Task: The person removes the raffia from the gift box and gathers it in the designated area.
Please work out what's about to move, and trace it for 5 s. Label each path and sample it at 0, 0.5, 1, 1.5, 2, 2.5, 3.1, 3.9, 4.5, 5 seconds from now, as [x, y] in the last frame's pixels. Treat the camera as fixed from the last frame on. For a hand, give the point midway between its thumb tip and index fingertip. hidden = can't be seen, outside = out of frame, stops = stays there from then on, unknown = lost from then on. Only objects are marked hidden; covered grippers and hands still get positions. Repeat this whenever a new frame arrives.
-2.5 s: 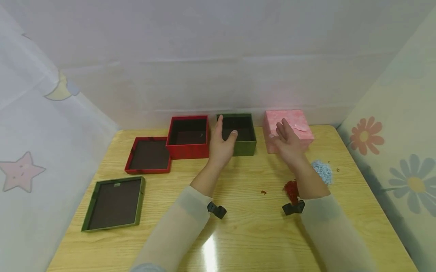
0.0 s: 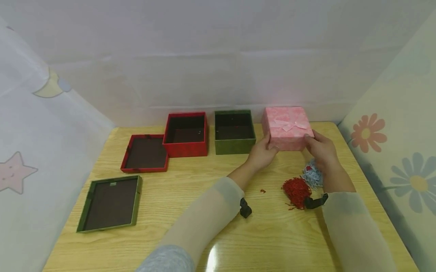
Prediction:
pink lid with bow: [289, 124] [291, 123] [294, 118] [290, 114] [278, 112] [261, 116] [243, 127] [230, 154] [234, 172] [236, 176]
pink box base: [288, 145] [290, 144] [292, 142] [288, 140] [275, 140] [257, 144] [240, 157] [228, 186] [232, 203] [234, 207]
left hand: [268, 137] [270, 139] [271, 135] [264, 132] [248, 130] [232, 134] [212, 145] [198, 172] [204, 191] [207, 195]
right hand: [302, 130] [306, 129] [310, 126] [307, 124] [294, 124] [277, 128] [259, 140] [249, 169] [250, 185] [252, 191]

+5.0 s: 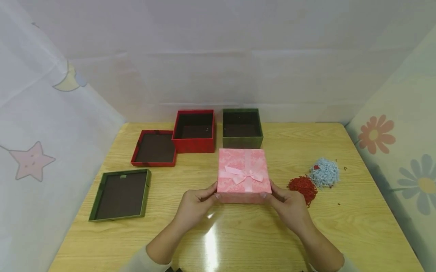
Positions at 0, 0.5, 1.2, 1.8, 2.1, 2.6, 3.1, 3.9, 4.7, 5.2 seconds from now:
pink lid with bow: [244, 172] [244, 170] [240, 166] [230, 165] [220, 161] [194, 164] [181, 169] [177, 179] [180, 187] [178, 189]
pink box base: [243, 199] [242, 177] stops
left hand: [215, 189] [214, 189] [206, 182] [193, 177] [182, 175] [160, 173] [147, 177] [147, 189] [157, 193] [156, 193]
right hand: [259, 187] [261, 186] [261, 179] [251, 174] [241, 174] [219, 176] [203, 179] [191, 197] stops

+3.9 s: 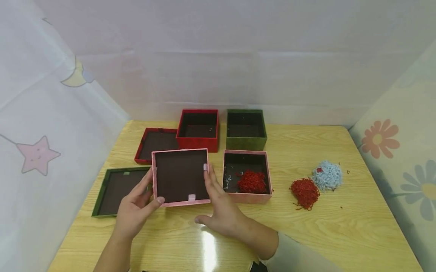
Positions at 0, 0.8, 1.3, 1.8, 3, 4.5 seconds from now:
pink lid with bow: [181, 178] [184, 185] [181, 187] [179, 187] stops
left hand: [151, 186] [161, 190] [159, 191] [159, 189] [163, 180] [218, 178]
right hand: [194, 195] [195, 194] [194, 194] [192, 194] [196, 192] [232, 175]

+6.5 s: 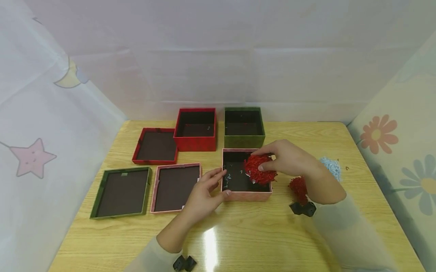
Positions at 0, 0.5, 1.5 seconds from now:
red raffia bunch: [260, 169] [281, 161] [297, 163]
right hand: [250, 162] [272, 153] [288, 155]

